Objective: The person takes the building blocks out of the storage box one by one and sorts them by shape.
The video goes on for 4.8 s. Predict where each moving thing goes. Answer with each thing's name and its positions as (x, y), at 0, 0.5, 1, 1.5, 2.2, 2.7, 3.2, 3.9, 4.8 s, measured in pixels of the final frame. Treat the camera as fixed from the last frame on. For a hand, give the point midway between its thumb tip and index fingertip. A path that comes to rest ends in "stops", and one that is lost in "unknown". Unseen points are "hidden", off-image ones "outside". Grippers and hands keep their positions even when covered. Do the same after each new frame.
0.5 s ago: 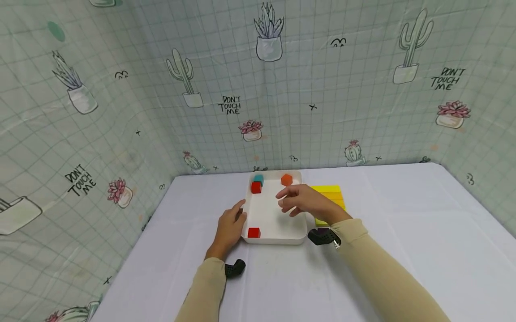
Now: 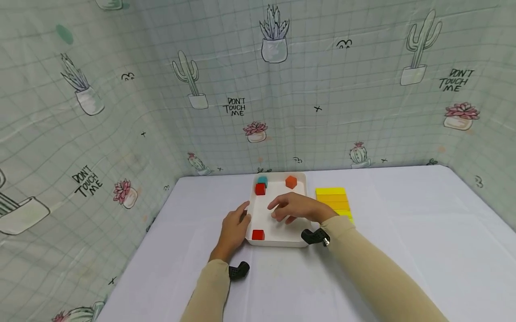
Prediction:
red cube block: (258, 234) (258, 234) (258, 234) (261, 235) (263, 234) (267, 225) (272, 216) (288, 208) (329, 215)
right hand: (274, 212) (266, 221) (261, 229) (265, 233) (266, 233) (269, 222) (273, 212) (289, 205) (332, 212)

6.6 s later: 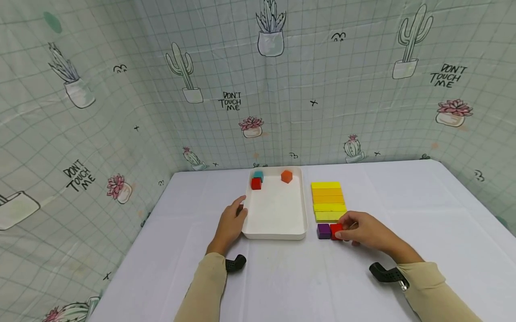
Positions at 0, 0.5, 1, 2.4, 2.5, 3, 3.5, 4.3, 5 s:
orange cube block: (286, 176) (286, 176) (286, 176) (286, 178) (286, 178) (283, 176) (281, 178) (278, 183) (283, 171)
right hand: (337, 230) (339, 223) (327, 197) (289, 172) (288, 172) (284, 176) (282, 175) (281, 183) (285, 170)

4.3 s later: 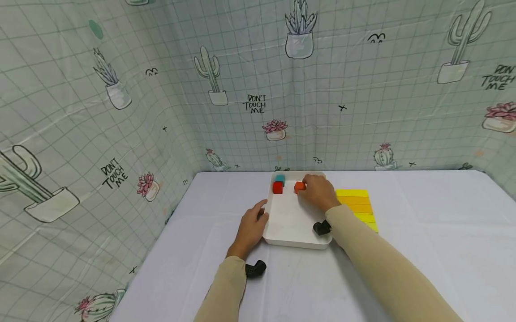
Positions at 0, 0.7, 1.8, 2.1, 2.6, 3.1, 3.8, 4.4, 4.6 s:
orange cube block: (299, 187) (306, 176) (336, 183) (342, 188) (356, 201) (371, 217) (379, 231) (379, 239) (377, 243)
right hand: (303, 188) (308, 175) (334, 178) (341, 182) (356, 193) (370, 208) (376, 222) (376, 233) (375, 236)

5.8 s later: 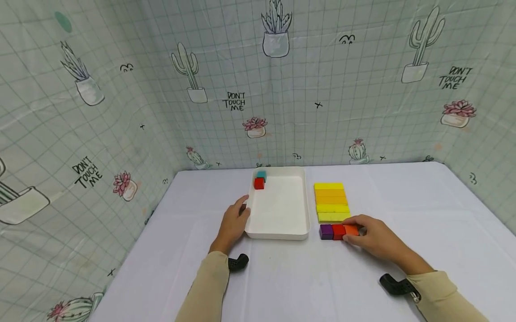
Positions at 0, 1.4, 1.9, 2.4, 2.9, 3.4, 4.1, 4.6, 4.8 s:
right hand: (342, 229) (315, 196) (287, 186) (271, 181) (265, 183) stops

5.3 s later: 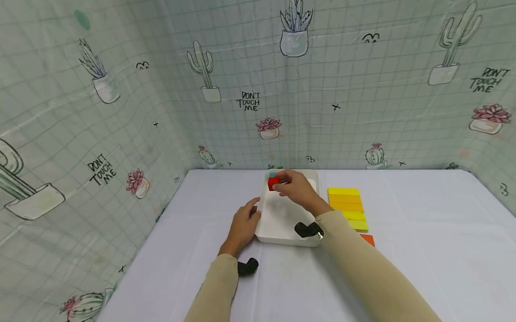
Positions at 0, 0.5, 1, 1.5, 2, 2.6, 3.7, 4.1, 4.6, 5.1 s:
red cube block: (273, 183) (284, 190) (295, 193) (314, 198) (345, 208) (378, 225) (383, 248) stops
right hand: (276, 182) (286, 186) (296, 187) (315, 190) (347, 200) (377, 214) (379, 241) (379, 238) (387, 222) (345, 198)

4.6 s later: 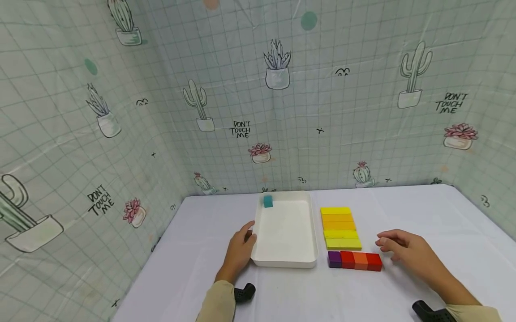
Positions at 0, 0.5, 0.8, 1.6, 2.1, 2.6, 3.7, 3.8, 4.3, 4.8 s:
right hand: (375, 235) (334, 214) (320, 205) (291, 196) (280, 197) (271, 198) (266, 207) (266, 208) (271, 205) (278, 201)

